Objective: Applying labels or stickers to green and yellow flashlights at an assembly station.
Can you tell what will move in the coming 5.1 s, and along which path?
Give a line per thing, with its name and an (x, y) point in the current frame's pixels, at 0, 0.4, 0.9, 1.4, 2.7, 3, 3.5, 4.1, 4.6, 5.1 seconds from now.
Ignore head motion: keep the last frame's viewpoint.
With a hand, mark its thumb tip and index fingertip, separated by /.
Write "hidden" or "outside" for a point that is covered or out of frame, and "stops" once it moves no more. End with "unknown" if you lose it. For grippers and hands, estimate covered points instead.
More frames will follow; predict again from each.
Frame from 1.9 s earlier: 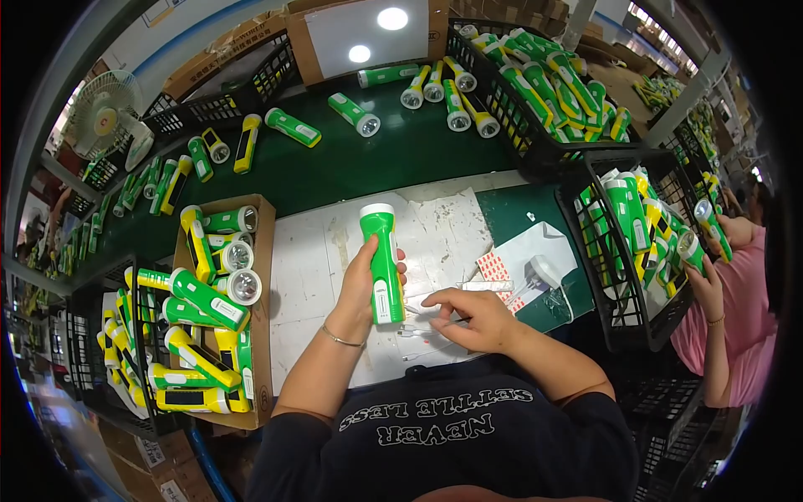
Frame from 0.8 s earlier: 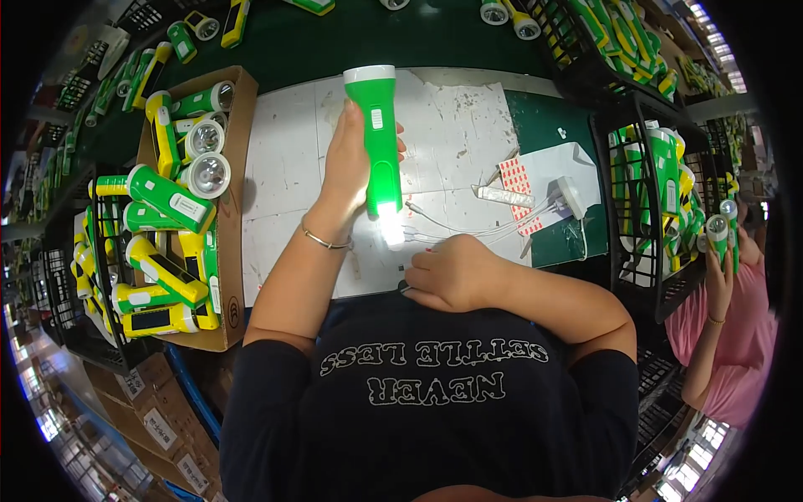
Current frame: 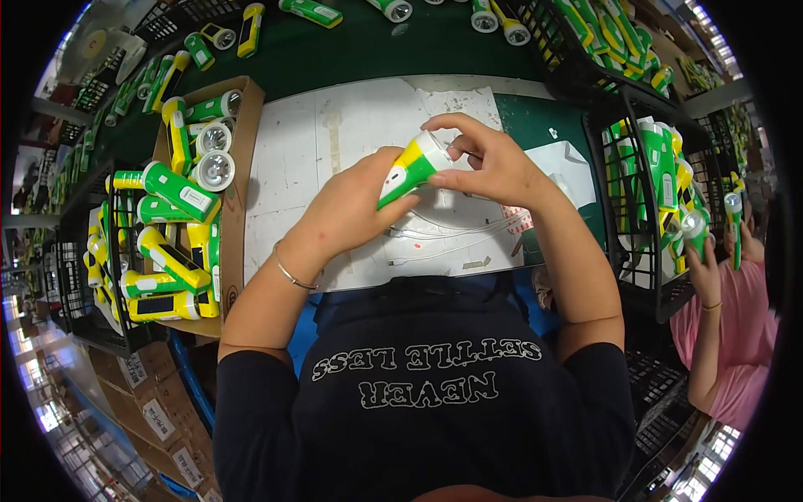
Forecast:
green and yellow flashlight: (401, 178) (398, 189) (386, 169) (408, 168) (662, 165) stops
green and yellow flashlight: (311, 11) (311, 11) (311, 11) (311, 11) (311, 11) outside (344, 26) (391, 133) (377, 145) (411, 161)
white charging cable: (454, 226) (454, 226) (462, 203) (477, 199) (464, 213) stops
left hand: (407, 198)/(401, 159) (360, 230)/(357, 197) (391, 216)/(378, 169) (397, 210)/(387, 158) (389, 62)/(383, 49) (385, 25)/(374, 8) (337, 53)/(331, 39) (376, 123)/(404, 128) (373, 124)/(401, 147) (390, 137)/(425, 158)
right hand: (437, 185)/(435, 132) (449, 208)/(442, 141) (421, 194)/(426, 188) (435, 180)/(439, 185) (657, 200)/(674, 210) (668, 204)/(684, 199) (677, 200)/(682, 198) (499, 206)/(509, 188) (435, 234)/(443, 216) (408, 236)/(407, 216)

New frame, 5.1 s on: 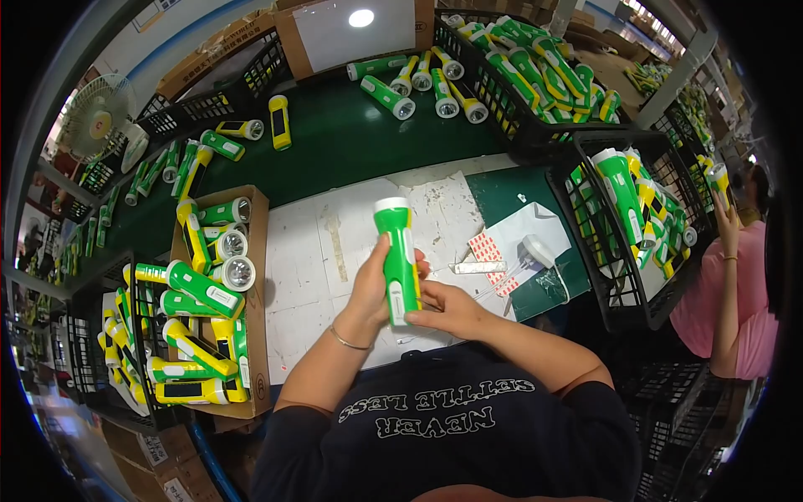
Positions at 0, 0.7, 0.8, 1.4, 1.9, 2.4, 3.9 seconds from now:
green and yellow flashlight: (399, 261) (411, 300) (410, 301) (400, 274) (389, 269) (394, 277) (399, 275)
left hand: (380, 235)/(412, 247) (412, 245)/(412, 233) (410, 246)/(414, 235) (396, 248)/(405, 252) (368, 233)/(392, 235) (404, 257)/(403, 246) (412, 311)/(389, 272)
right hand: (408, 316)/(405, 300) (402, 355)/(407, 364) (403, 356)/(408, 367) (435, 304)/(428, 313) (431, 348)/(447, 342) (432, 276)/(468, 280) (425, 275)/(425, 276)

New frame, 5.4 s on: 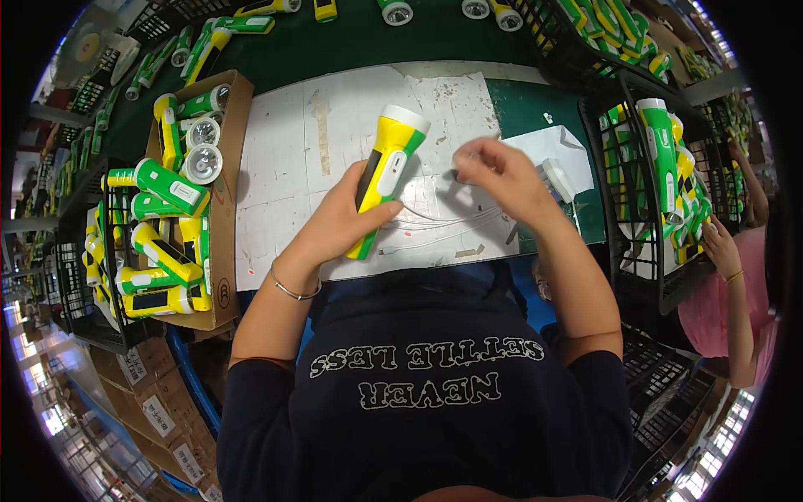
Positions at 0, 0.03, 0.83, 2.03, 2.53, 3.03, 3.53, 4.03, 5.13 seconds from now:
green and yellow flashlight: (384, 178) (387, 180) (425, 185) (422, 207) (507, 142) (619, 160) (454, 184) (404, 186) (667, 170)
white charging cable: (483, 186) (482, 185) (484, 207) stops
left hand: (396, 204)/(381, 170) (400, 210)/(384, 173) (418, 243)/(411, 199) (430, 252)/(434, 207) (369, 179)/(354, 130) (402, 183)/(408, 149) (471, 216)/(459, 150) (399, 148)/(426, 162) (403, 92)/(404, 82)
right hand: (460, 163)/(456, 164) (462, 151)/(454, 156) (433, 143)/(436, 143) (447, 135)/(435, 144) (569, 112)/(570, 108) (692, 170)/(670, 155) (488, 189)/(493, 130) (487, 181)/(479, 161) (665, 190)/(671, 210)

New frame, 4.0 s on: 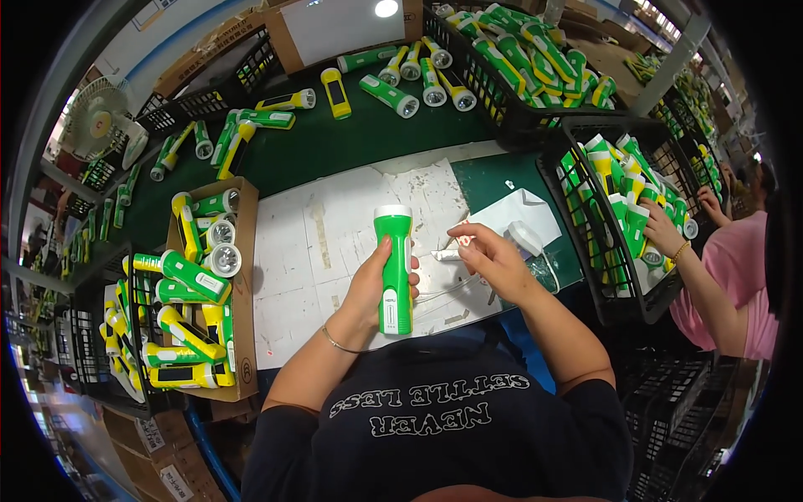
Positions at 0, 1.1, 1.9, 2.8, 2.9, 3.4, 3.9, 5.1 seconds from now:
green and yellow flashlight: (394, 270) (629, 192) stops
green and yellow flashlight: (389, 95) (389, 95) (404, 95) (373, 243) (373, 241) (366, 245) (377, 255) (362, 269)
left hand: (385, 239)/(409, 247) (382, 190)/(383, 179) (410, 112)/(405, 96) (364, 214)/(382, 217) (367, 212)/(382, 214) (335, 206)/(368, 211) (389, 235)/(390, 227) (377, 289)/(359, 245)
right hand: (458, 255)/(451, 239) (630, 211)/(642, 227) (633, 213)/(636, 217) (411, 262)/(417, 261) (405, 262)/(413, 260) (400, 335)/(416, 331) (413, 240)/(441, 242) (396, 265)/(399, 262)

